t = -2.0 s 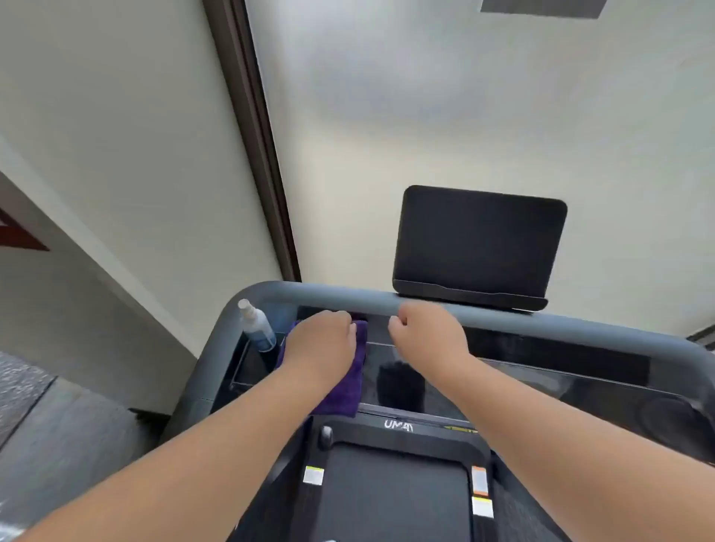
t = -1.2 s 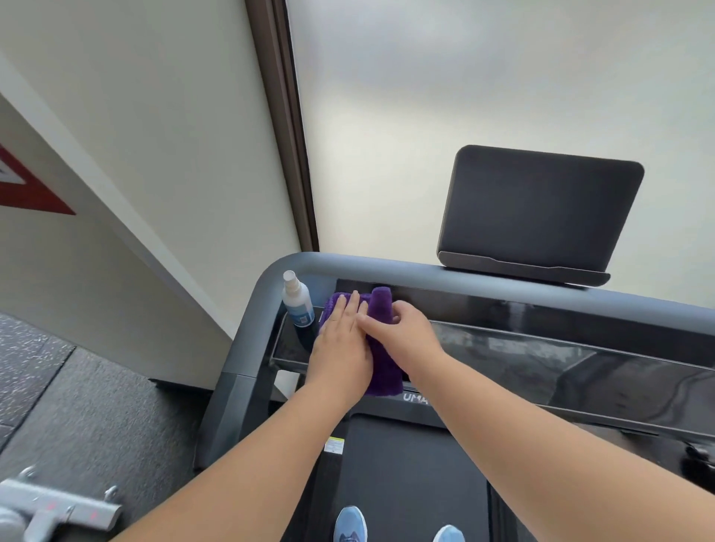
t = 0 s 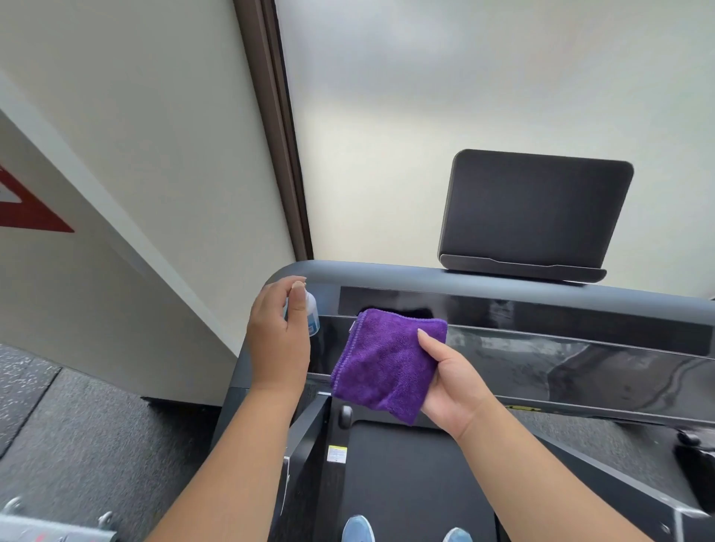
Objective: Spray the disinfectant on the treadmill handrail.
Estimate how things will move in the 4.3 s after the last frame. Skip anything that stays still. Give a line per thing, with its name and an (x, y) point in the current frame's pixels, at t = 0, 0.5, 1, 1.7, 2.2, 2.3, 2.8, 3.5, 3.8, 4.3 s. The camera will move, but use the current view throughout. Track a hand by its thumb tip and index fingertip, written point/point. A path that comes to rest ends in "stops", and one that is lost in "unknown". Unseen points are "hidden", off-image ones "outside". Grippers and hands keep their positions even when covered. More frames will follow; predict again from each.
purple towel: (387, 363) (436, 371) (611, 406) outside outside outside outside outside outside outside
small spray bottle with blue label: (308, 312) (348, 322) (509, 347) (712, 347) (689, 349) (697, 348) (686, 338) (699, 354) (708, 339) (701, 353)
left hand: (294, 287)/(304, 286) (339, 263)/(345, 263) (559, 277)/(555, 305) outside outside outside outside outside outside outside
right hand: (413, 335)/(393, 334) (470, 340)/(448, 340) (667, 391)/(627, 378) outside outside outside outside outside outside outside

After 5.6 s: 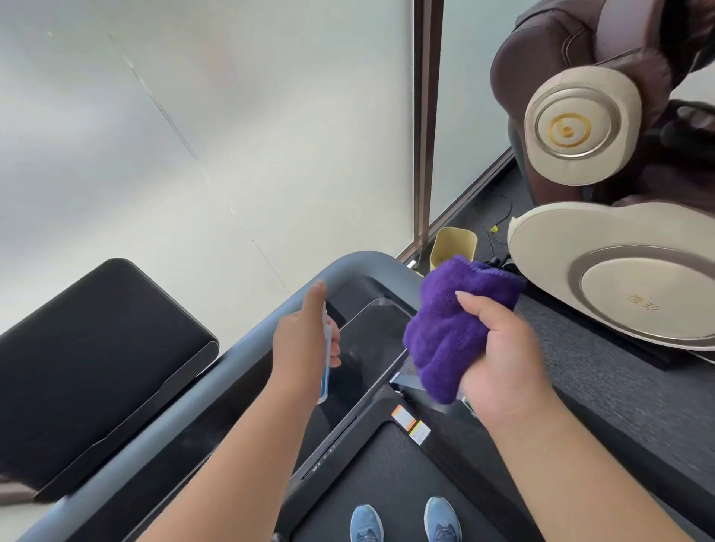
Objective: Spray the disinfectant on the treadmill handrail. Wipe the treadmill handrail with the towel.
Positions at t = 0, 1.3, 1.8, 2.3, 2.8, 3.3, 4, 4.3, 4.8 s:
purple towel: (454, 322) (380, 269) (488, 351) (370, 272) (353, 303) (353, 325) (485, 491) (513, 518) outside
small spray bottle with blue label: (326, 360) (317, 364) (375, 397) (303, 382) (278, 382) (287, 394) (405, 394) (480, 437) (478, 436)
left hand: (320, 285)/(333, 332) (319, 292)/(331, 338) (367, 312)/(385, 367) (298, 305)/(316, 357) (281, 308)/(297, 358) (289, 314)/(304, 368) (422, 318)/(418, 352) (502, 354)/(497, 390) (496, 344)/(493, 400)
right hand: (452, 297)/(455, 278) (368, 296)/(382, 260) (482, 386)/(491, 334) (340, 299)/(361, 259) (320, 324)/(353, 290) (333, 341)/(349, 316) (528, 471)/(484, 456) (553, 495)/(508, 480) outside

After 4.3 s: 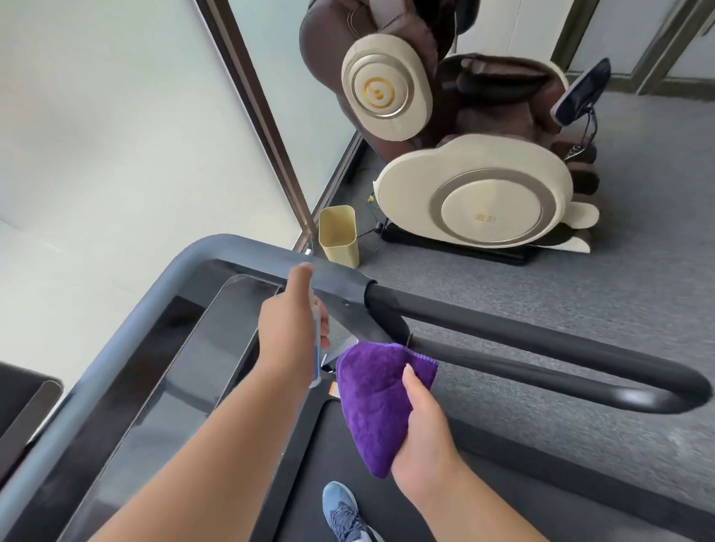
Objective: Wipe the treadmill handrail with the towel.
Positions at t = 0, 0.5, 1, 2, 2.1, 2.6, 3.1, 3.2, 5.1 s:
purple towel: (379, 400) (486, 383) (395, 283) (436, 303) (487, 318) (680, 351) (416, 292) (379, 281) hidden
small spray bottle with blue label: (316, 342) (320, 344) (248, 352) (386, 352) (424, 367) (485, 376) (319, 376) (297, 378) (575, 462)
left hand: (310, 268)/(321, 300) (304, 262)/(328, 312) (227, 277)/(257, 320) (376, 285)/(384, 342) (418, 288)/(428, 343) (477, 295)/(487, 348) (311, 299)/(329, 354) (288, 302)/(308, 354) (564, 389)/(581, 436)
right hand: (399, 366)/(371, 374) (525, 355)/(482, 345) (343, 282)/(366, 261) (423, 320)/(437, 287) (474, 337)/(486, 302) (682, 352)/(659, 364) (364, 277)/(373, 268) (323, 269)/(338, 248) unknown

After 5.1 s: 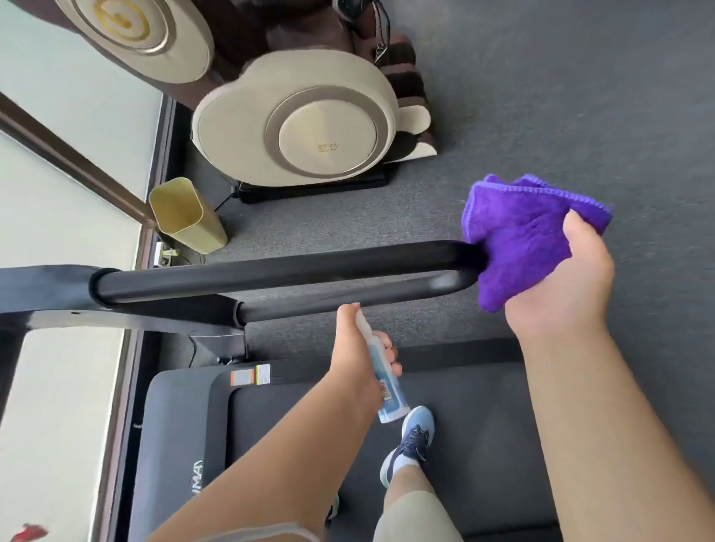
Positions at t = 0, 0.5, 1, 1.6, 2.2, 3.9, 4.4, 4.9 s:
purple towel: hidden hidden (427, 303) (294, 302) (325, 298) (236, 315) (220, 323) (146, 352)
small spray bottle with blue label: (382, 373) (383, 352) (308, 369) (235, 383) (262, 390) (185, 399) (187, 405) (99, 464)
left hand: (364, 305)/(381, 346) (363, 294)/(381, 328) (287, 316)/(305, 340) (217, 320)/(237, 357) (249, 322)/(269, 358) (141, 345)/(169, 369) (137, 358)/(164, 379) (50, 408)/(84, 433)

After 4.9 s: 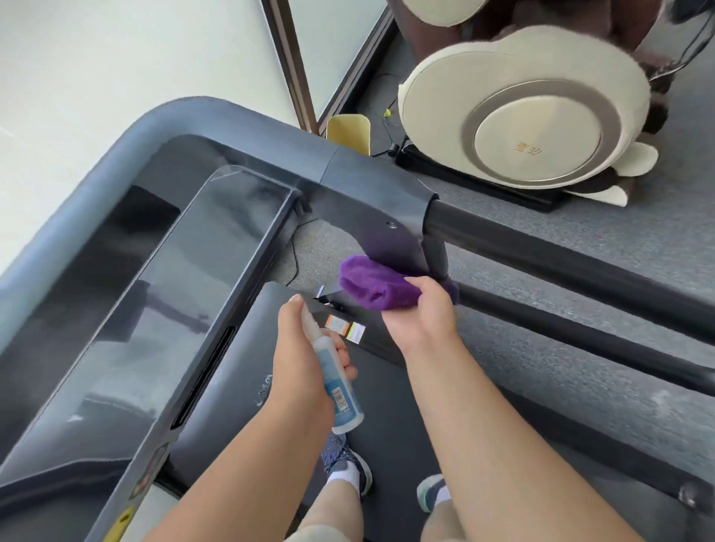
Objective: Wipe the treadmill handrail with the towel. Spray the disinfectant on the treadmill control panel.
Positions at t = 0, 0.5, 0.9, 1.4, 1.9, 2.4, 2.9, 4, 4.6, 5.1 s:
purple towel: (380, 284) (347, 282) (331, 260) (369, 305) (230, 335) (298, 175) (116, 142) (109, 203) (155, 159) (181, 297)
small spray bottle with blue label: (334, 378) (311, 405) (293, 414) (20, 396) (22, 329) (56, 314) (6, 453) outside outside (16, 479)
left hand: (305, 297)/(333, 340) (292, 311)/(312, 369) (275, 312)/(297, 371) outside/(46, 348) outside/(14, 282) outside/(42, 267) outside outside outside outside/(7, 441)
right hand: (401, 288)/(395, 266) (373, 278)/(364, 262) (356, 263)/(345, 251) (414, 253)/(388, 245) (221, 295)/(242, 270) (319, 106)/(293, 123) (91, 165)/(108, 98) (69, 274)/(64, 201) (95, 191)/(101, 130) (184, 377)/(128, 331)

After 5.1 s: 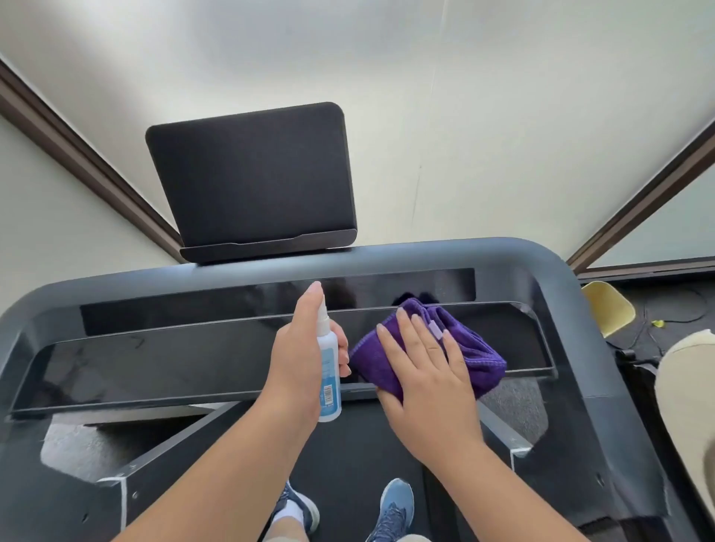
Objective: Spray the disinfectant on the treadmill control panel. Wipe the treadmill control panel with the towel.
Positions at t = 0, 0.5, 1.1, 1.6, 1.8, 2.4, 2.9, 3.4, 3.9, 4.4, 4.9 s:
purple towel: (430, 349) (442, 265) (513, 327) (355, 330) (399, 346) (366, 288) (426, 346) (431, 341) (431, 347) (263, 359) (336, 311)
small spray bottle with blue label: (328, 369) (277, 390) (287, 373) (263, 393) (268, 389) (227, 406) (186, 402) (165, 389) (120, 412) (109, 406) (65, 426)
left hand: (320, 290)/(340, 350) (264, 310)/(286, 369) (270, 295)/(294, 351) (245, 313)/(276, 366) (249, 309)/(277, 364) (210, 329)/(236, 380) (176, 325)/(194, 379) (151, 320)/(173, 361) (99, 343)/(124, 390) (99, 328)/(124, 380) (49, 350)/(79, 399)
right hand: (386, 385)/(390, 330) (389, 262)/(413, 220) (459, 323)/(486, 285) (299, 361)/(301, 306) (355, 386)/(360, 323) (310, 276)/(348, 238) (374, 335)/(407, 302) (385, 322)/(419, 297) (407, 303)/(450, 314) (218, 396)/(243, 348) (301, 271)/(342, 264)

